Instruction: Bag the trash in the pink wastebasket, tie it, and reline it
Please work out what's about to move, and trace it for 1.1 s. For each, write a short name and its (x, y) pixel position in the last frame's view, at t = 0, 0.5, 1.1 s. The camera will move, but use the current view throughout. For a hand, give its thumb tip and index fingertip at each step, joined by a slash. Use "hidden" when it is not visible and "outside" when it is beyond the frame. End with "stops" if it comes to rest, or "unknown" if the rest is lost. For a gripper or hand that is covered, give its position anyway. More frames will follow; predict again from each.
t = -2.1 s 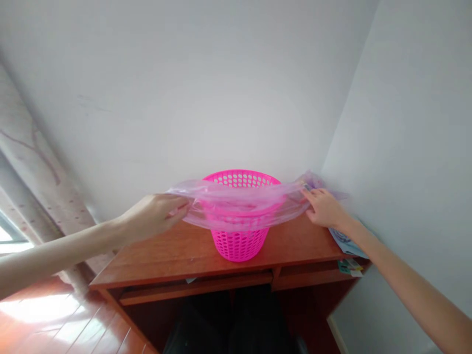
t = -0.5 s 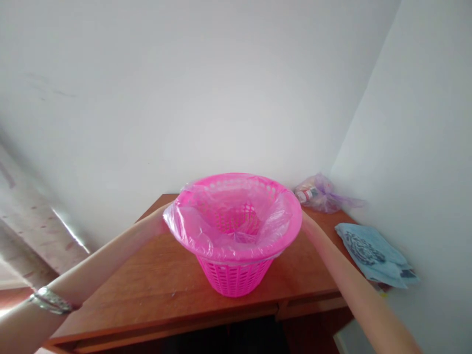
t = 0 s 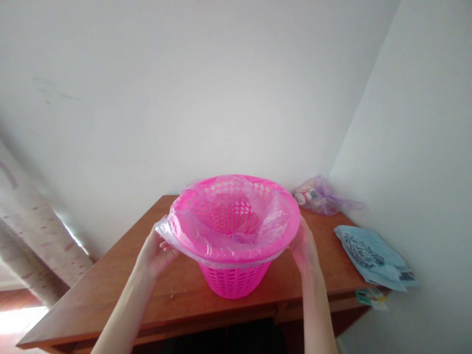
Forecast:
empty translucent purple bin liner: (232, 226) (230, 230) (230, 239)
left hand: (175, 220)/(174, 233) (159, 246)/(160, 239) (172, 278)/(166, 270)
right hand: (294, 218)/(286, 210) (293, 245)/(293, 237) (288, 260)/(290, 253)

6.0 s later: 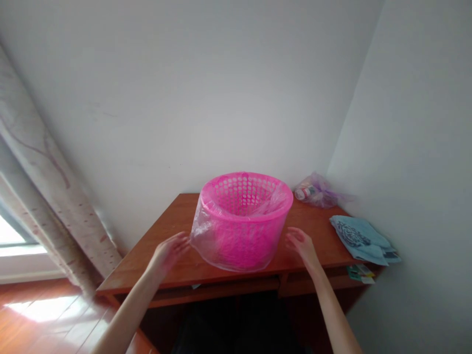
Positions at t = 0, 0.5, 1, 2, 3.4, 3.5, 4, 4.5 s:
empty translucent purple bin liner: (239, 222) (238, 223) (239, 223) (234, 226) (238, 225) (238, 225) (242, 223) (244, 210)
right hand: (289, 232)/(290, 228) (242, 177)/(240, 162) (259, 181)/(265, 176) (295, 218)/(290, 197) (276, 274)/(269, 273) (271, 269)/(264, 271) (289, 255)/(288, 254) (292, 211)/(293, 209)

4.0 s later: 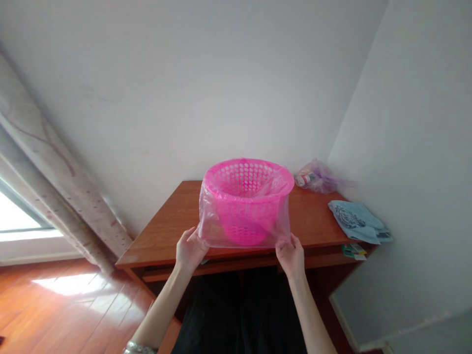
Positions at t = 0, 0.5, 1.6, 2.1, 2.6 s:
empty translucent purple bin liner: (244, 206) (246, 195) (249, 189) (247, 181) (246, 173)
left hand: (198, 230)/(200, 224) (201, 190)/(203, 184) (214, 211)/(205, 210) (207, 158)/(196, 162) (206, 155)/(203, 155)
right hand: (288, 234)/(287, 233) (292, 194)/(293, 193) (296, 194)/(297, 194) (300, 171)/(300, 173) (294, 171)/(295, 173)

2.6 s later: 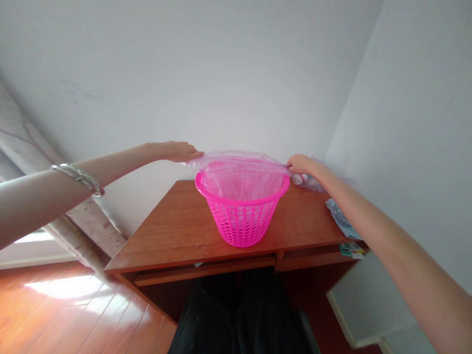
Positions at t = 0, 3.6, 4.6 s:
empty translucent purple bin liner: (242, 173) (213, 281) (203, 336)
left hand: (198, 155)/(195, 155) (155, 295)/(139, 267) (198, 299)/(196, 285)
right hand: (291, 170)/(291, 172) (299, 287)/(291, 287) outside/(218, 353)

